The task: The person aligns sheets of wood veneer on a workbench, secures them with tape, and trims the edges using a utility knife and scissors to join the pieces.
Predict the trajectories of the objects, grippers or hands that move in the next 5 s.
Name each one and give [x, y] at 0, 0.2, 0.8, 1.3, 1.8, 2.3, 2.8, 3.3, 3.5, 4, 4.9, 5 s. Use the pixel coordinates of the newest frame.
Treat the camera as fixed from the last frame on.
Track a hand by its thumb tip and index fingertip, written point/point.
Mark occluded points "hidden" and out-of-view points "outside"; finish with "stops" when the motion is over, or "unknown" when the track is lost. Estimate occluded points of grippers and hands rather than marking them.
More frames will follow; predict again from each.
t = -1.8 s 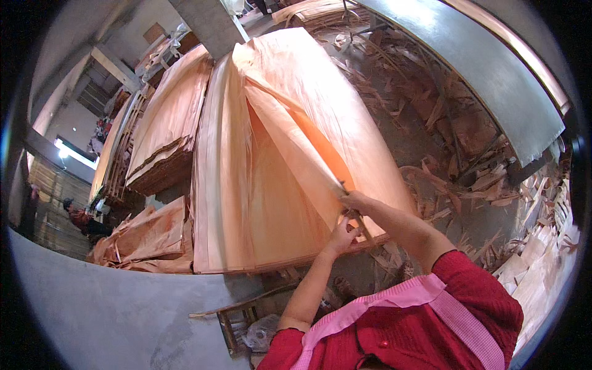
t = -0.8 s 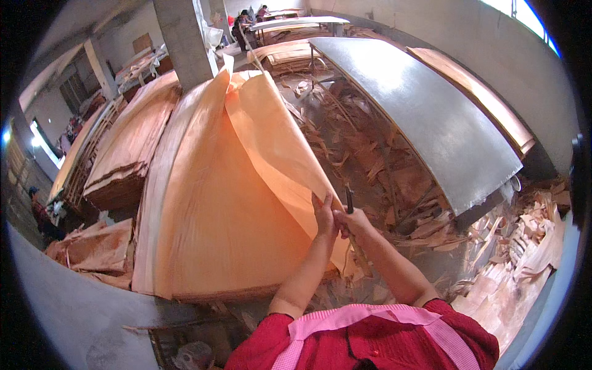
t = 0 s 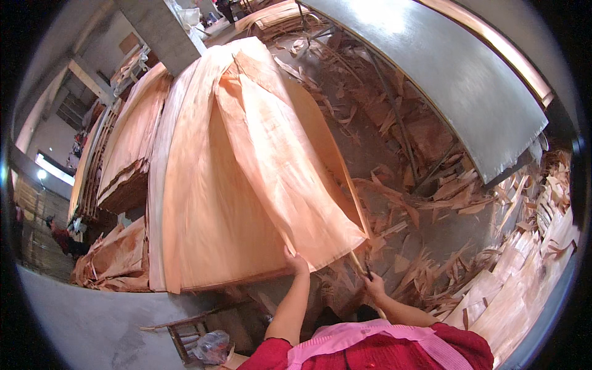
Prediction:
large thin wood veneer sheet: [282, 157] [281, 153] [262, 150] [240, 150] [250, 154] [280, 172] [284, 163] [265, 162] [262, 164] [256, 172] [288, 144] [294, 145]
long bamboo stick: [356, 264] [359, 219] [305, 153] [257, 165] [306, 160] [314, 183] [305, 184] [329, 180] [333, 163] [294, 164] [357, 309] [364, 312]
black utility knife: [368, 272] [402, 309] [411, 260] [367, 254] [391, 286] [367, 290] [355, 299] [390, 288] [402, 279] [352, 255] [348, 283] [353, 281]
left hand: [293, 255]/[281, 247] [292, 251]/[281, 245] [297, 232]/[287, 226] [277, 236]/[269, 233] [275, 256]/[269, 252] [324, 237]/[317, 227] [329, 211]/[321, 210] [237, 228]/[240, 230] [247, 259]/[248, 262] [249, 267]/[244, 271] [351, 216]/[341, 206] [330, 203]/[314, 189]
right hand: [361, 278]/[361, 276] [396, 309]/[396, 305] [409, 268]/[410, 265] [363, 262]/[367, 251] [384, 289]/[386, 289] [363, 294]/[365, 289] [350, 302]/[354, 297] [382, 290]/[383, 288] [394, 284]/[395, 280] [347, 260]/[349, 256] [342, 287]/[341, 284] [345, 287]/[345, 285]

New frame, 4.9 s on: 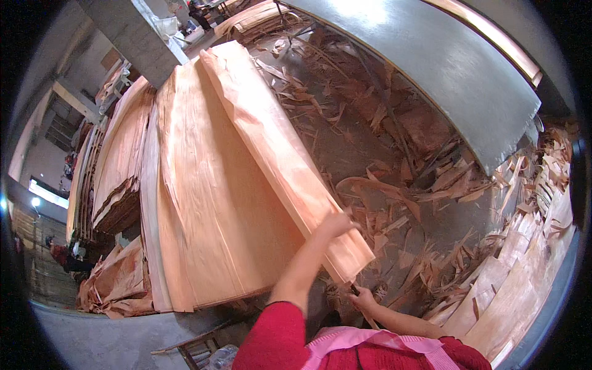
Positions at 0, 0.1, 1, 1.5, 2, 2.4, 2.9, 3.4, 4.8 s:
large thin wood veneer sheet: [278, 153] [284, 153] [451, 61] [483, 55] [475, 59] [475, 58] [480, 61] [475, 60] [494, 57]
long bamboo stick: [366, 314] [373, 317] [536, 211] [549, 162] [537, 160] [541, 152] [530, 119] [524, 82] [545, 106]
black utility knife: [354, 290] [359, 288] [531, 166] [538, 124] [524, 129] [524, 119] [545, 144] [563, 141] hidden
left hand: [351, 222]/[339, 212] [328, 210]/[309, 198] [467, 77]/[455, 65] [493, 61]/[480, 57] [476, 109]/[462, 105] [477, 111]/[466, 106] [476, 110]/[464, 104] [484, 100]/[477, 91] [507, 104]/[503, 93]
right hand: [349, 294]/[347, 291] [352, 295]/[352, 292] [524, 174]/[525, 176] [534, 133]/[537, 135] [523, 133]/[523, 133] [524, 125]/[523, 122] [545, 147]/[544, 140] [564, 142]/[564, 141] unknown

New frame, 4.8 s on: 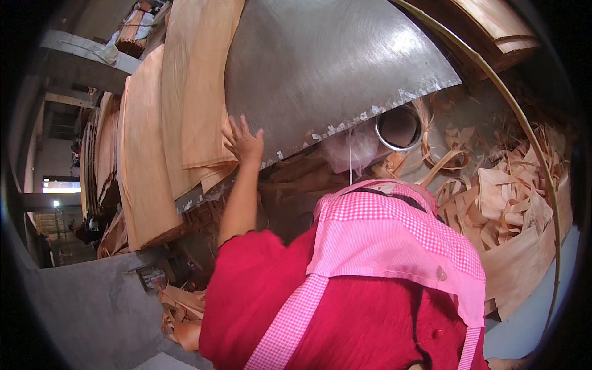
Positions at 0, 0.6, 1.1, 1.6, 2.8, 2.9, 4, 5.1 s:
large thin wood veneer sheet: [199, 88] [196, 57] [207, 50] [225, 57] [238, 67] [247, 62] [242, 75] [266, 79]
long bamboo stick: [504, 92] [479, 55] [492, 44] [505, 35] [506, 18] [502, 11] [238, 26] [264, 62]
black utility knife: hidden hidden hidden hidden hidden [562, 252] [348, 80] [286, 73]
left hand: [249, 133]/[234, 122] [182, 121]/[178, 127] [161, 124]/[169, 123] [217, 125]/[217, 126] [322, 82]/[322, 85] [333, 80]/[334, 83] [211, 182]/[196, 183] [214, 170]/[202, 167]

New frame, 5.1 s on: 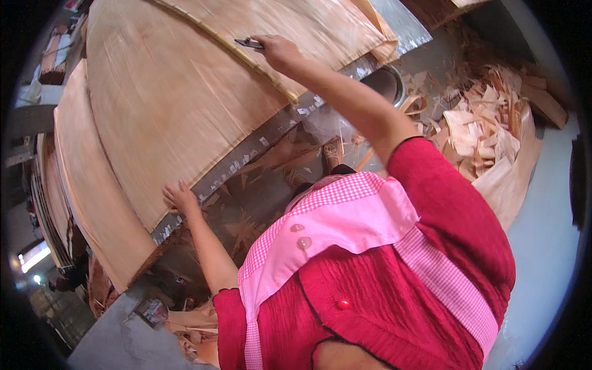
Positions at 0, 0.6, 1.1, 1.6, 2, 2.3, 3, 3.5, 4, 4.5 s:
black utility knife: [250, 43] [366, 119] [487, 109] [398, 91] [401, 100] [417, 76] [399, 85] [198, 46] [162, 30] [155, 30]
white strip of veneer tape: hidden [352, 117] [424, 116] [375, 102] [381, 111] [376, 91] [243, 243] [204, 119] [194, 104] [189, 102]
left hand: [181, 181]/[166, 183] [325, 143]/[326, 127] [372, 108]/[368, 106] [385, 93]/[386, 101] [391, 99]/[388, 103] [370, 91]/[368, 96] [185, 286]/[185, 288] [175, 66]/[166, 53] [146, 48]/[145, 44] [148, 45]/[150, 42]
right hand: [261, 52]/[259, 44] [357, 126]/[359, 125] [486, 109]/[482, 107] [396, 102]/[394, 103] [402, 102]/[399, 97] [409, 70]/[403, 68] [383, 84]/[382, 79] [192, 61]/[181, 60] [157, 38]/[157, 42] [157, 41]/[160, 43]

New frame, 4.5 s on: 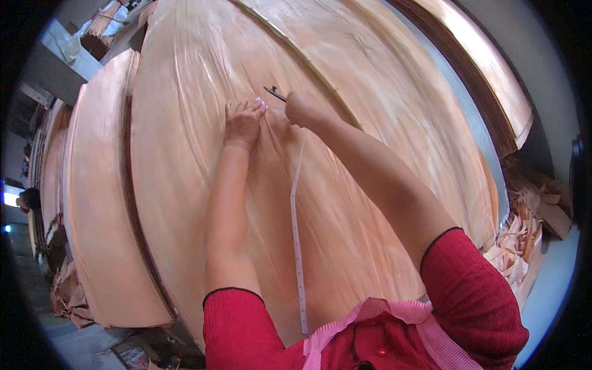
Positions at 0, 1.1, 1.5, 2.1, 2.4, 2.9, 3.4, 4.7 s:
large thin wood veneer sheet: [296, 139] [296, 139] [296, 139] [321, 142] [335, 137] [232, 136] [232, 136] outside
black utility knife: [277, 94] [513, 255] [524, 218] [514, 141] [491, 103] [456, 43] outside outside
white strip of veneer tape: [295, 227] [488, 277] [506, 226] [514, 154] [491, 109] [457, 57] [408, 2] outside
left hand: [260, 114]/[262, 109] [497, 222]/[500, 215] [486, 175]/[485, 162] [476, 139]/[469, 136] [477, 131]/[470, 122] [440, 41]/[435, 33] outside outside
right hand: [275, 116]/[277, 121] [512, 249]/[510, 251] [522, 212]/[521, 213] [510, 140]/[510, 142] [488, 101]/[488, 103] [451, 42]/[452, 44] outside outside

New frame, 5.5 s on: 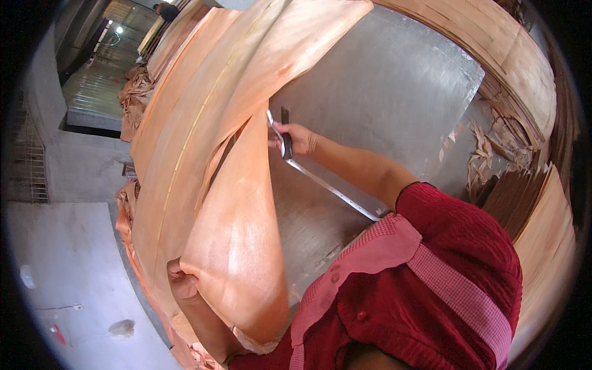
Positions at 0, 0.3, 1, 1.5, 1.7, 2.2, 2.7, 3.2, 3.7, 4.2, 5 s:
large thin wood veneer sheet: [222, 157] [228, 166] [266, 135] [297, 161] [295, 170] [305, 137] [279, 118] [287, 110] [289, 117] [294, 114] [310, 131]
black utility knife: [286, 134] [334, 90] [359, 120] [451, 94] [454, 93] [472, 91] [469, 110] [458, 104] [464, 116] [463, 113] [448, 88]
white strip of veneer tape: [319, 180] [345, 153] [359, 166] [445, 108] [445, 125] [461, 94] [457, 104] [447, 101] [454, 119] [451, 109] [440, 99]
left hand: [195, 279]/[195, 266] [190, 290]/[187, 279] [215, 297]/[212, 287] [336, 210]/[307, 206] [361, 197]/[338, 193] [333, 107]/[316, 95] [274, 84]/[268, 84] [300, 86]/[303, 76] [292, 86]/[289, 86] [300, 92]/[294, 85] [311, 110]/[301, 102]
right hand: [275, 124]/[266, 128] [327, 80]/[318, 80] [348, 109]/[340, 111] [438, 85]/[433, 85] [443, 86]/[439, 88] [462, 86]/[459, 91] [460, 104]/[457, 110] [448, 101]/[447, 106] [454, 111]/[452, 116] [454, 109]/[451, 115] [445, 100]/[439, 96]

